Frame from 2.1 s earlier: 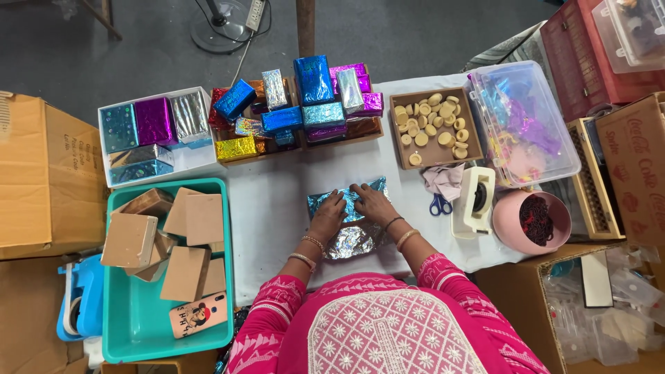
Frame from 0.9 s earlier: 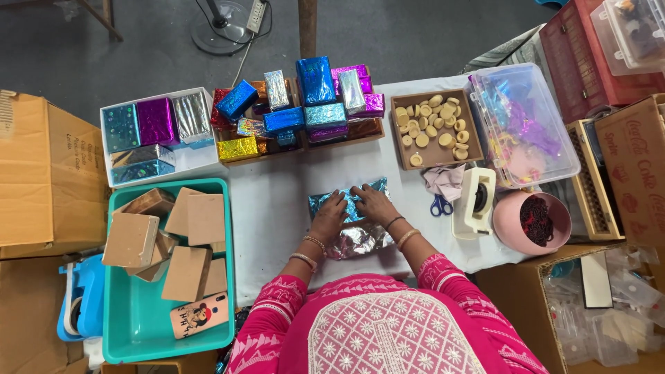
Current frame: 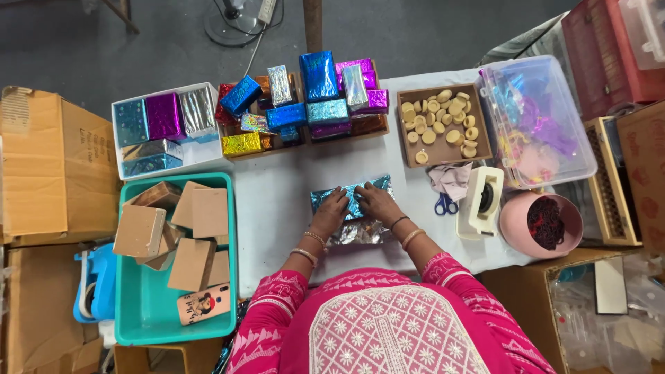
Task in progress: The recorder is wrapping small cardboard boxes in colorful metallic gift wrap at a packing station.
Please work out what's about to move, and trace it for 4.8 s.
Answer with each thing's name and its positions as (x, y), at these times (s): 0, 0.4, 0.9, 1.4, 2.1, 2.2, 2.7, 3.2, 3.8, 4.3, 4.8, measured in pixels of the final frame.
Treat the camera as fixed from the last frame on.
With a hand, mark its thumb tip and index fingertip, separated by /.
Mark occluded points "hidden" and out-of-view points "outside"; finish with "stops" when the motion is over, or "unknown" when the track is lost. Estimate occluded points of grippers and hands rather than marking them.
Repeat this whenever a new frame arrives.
left hand: (349, 212)/(348, 198) (350, 212)/(349, 198) (350, 213)/(350, 200) (348, 216)/(348, 200) (348, 213)/(348, 201) (348, 213)/(348, 200) (346, 214)/(347, 199) (341, 217)/(345, 205) (343, 220)/(346, 206) (338, 223)/(346, 211) (340, 222)/(346, 213)
right hand: (360, 202)/(357, 192) (359, 194)/(357, 188) (372, 198)/(371, 193) (444, 226)/(447, 226) (480, 240)/(483, 242) (479, 239)/(485, 241) (454, 245)/(454, 248) (377, 233)/(382, 229) (368, 222)/(361, 208) (379, 225)/(376, 219) (379, 240)/(372, 234)

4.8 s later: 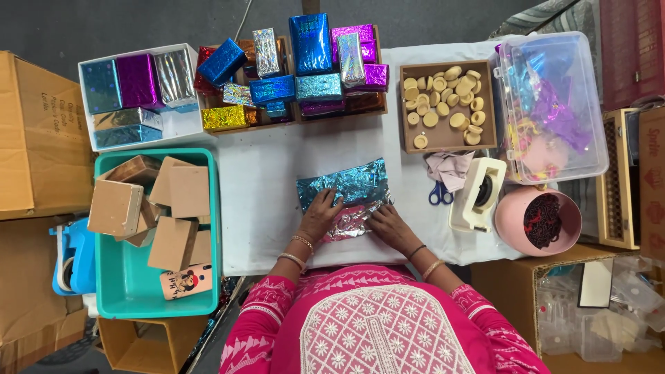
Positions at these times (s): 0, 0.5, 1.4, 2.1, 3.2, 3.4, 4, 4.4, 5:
left hand: (333, 207)/(340, 198) (333, 206)/(341, 198) (331, 209)/(341, 198) (335, 211)/(341, 197) (312, 188)/(309, 181) (342, 206)/(342, 192) (340, 207)/(345, 196) stops
right hand: (372, 228)/(366, 221) (377, 229)/(370, 222) (371, 205)/(368, 201) (348, 205)/(341, 190) (357, 197)/(343, 192) (358, 201)/(347, 190) (368, 203)/(357, 195) (371, 224)/(367, 214) (368, 221)/(362, 213)

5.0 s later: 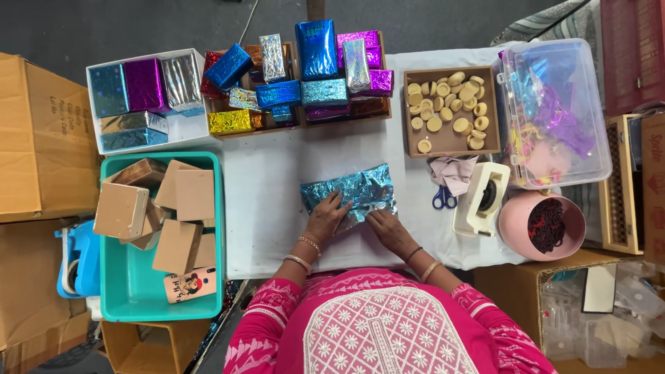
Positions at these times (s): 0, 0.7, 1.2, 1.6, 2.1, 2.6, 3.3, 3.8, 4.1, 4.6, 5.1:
left hand: (344, 215)/(351, 201) (341, 212)/(350, 201) (343, 214)/(349, 200) (343, 228)/(343, 211) (305, 196)/(304, 196) (345, 212)/(353, 197) (340, 208)/(353, 190) (344, 207)/(356, 188) (347, 206)/(356, 188) (346, 203)/(356, 189) (345, 208)/(354, 194)
right hand: (373, 225)/(367, 217) (365, 206)/(360, 200) (362, 192)/(359, 189) (362, 192)/(358, 188) (363, 190)/(359, 189) (360, 190)/(359, 188) (376, 191)/(378, 179) (380, 180)/(384, 171) (382, 181)/(382, 173) (418, 200)/(421, 192) (451, 270)/(457, 267)

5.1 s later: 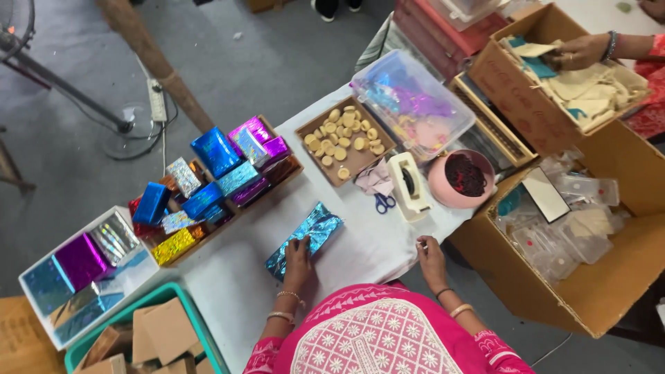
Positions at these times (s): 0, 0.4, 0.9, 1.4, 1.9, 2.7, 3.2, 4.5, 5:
small box in light-blue metallic wrap: (306, 240) (301, 252) (300, 244) (300, 238) (300, 237) (299, 237) (300, 239) (297, 243) (296, 244)
left hand: (309, 251)/(308, 235) (303, 264)/(302, 247) (299, 259)/(300, 241) stops
right hand: (417, 245)/(420, 239) (435, 224)/(438, 218) (434, 208)/(431, 203) (419, 202)/(418, 205) (418, 206)/(422, 208) (422, 216)/(429, 214) (422, 219)/(423, 220) (303, 235)/(306, 232) (300, 234)/(300, 229)

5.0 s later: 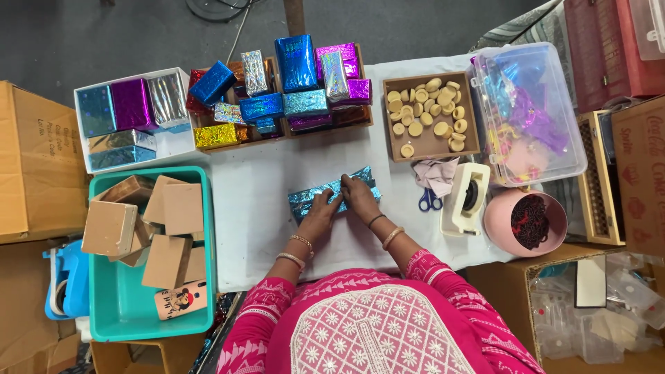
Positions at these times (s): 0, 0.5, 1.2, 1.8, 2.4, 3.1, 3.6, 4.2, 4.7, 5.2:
small box in light-blue metallic wrap: (334, 195) (333, 196) (332, 194) (344, 194) stops
left hand: (334, 210)/(343, 195) (334, 210)/(341, 193) (333, 207)/(339, 191) (334, 210)/(326, 188) (341, 198)/(323, 173) (347, 182)/(342, 171) (344, 178)/(339, 174) (345, 177)/(339, 174) (335, 188)/(328, 185) (341, 191)/(341, 184)
right hand: (341, 188)/(345, 183) (342, 185)/(349, 177) (348, 187)/(358, 175) (355, 203)/(360, 200) (353, 192)/(357, 168) (357, 188)/(362, 173) (353, 189)/(355, 176) stops

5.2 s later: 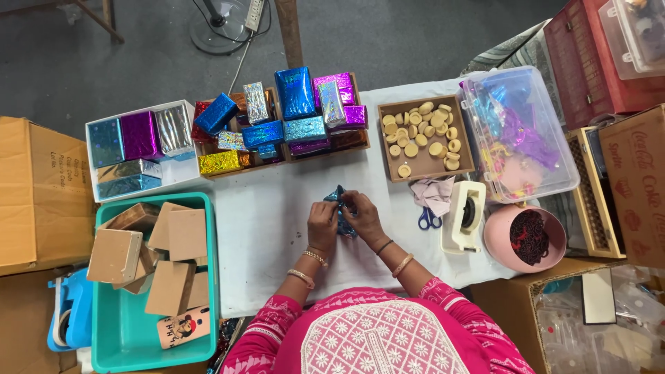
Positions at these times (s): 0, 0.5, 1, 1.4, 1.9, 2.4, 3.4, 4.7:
left hand: (337, 210)/(336, 203) (337, 217)/(341, 202) (338, 218)/(343, 204) (338, 218)/(344, 205) (339, 218)/(343, 206) (338, 217)/(342, 206) (337, 208)/(332, 197) (335, 196)/(336, 195)
right hand: (343, 208)/(344, 194) (348, 203)/(347, 190) (344, 192)/(337, 188) (351, 181)/(347, 176) (343, 198)/(344, 190) (351, 195)/(355, 190) (343, 198)/(345, 189) (351, 194)/(350, 191)

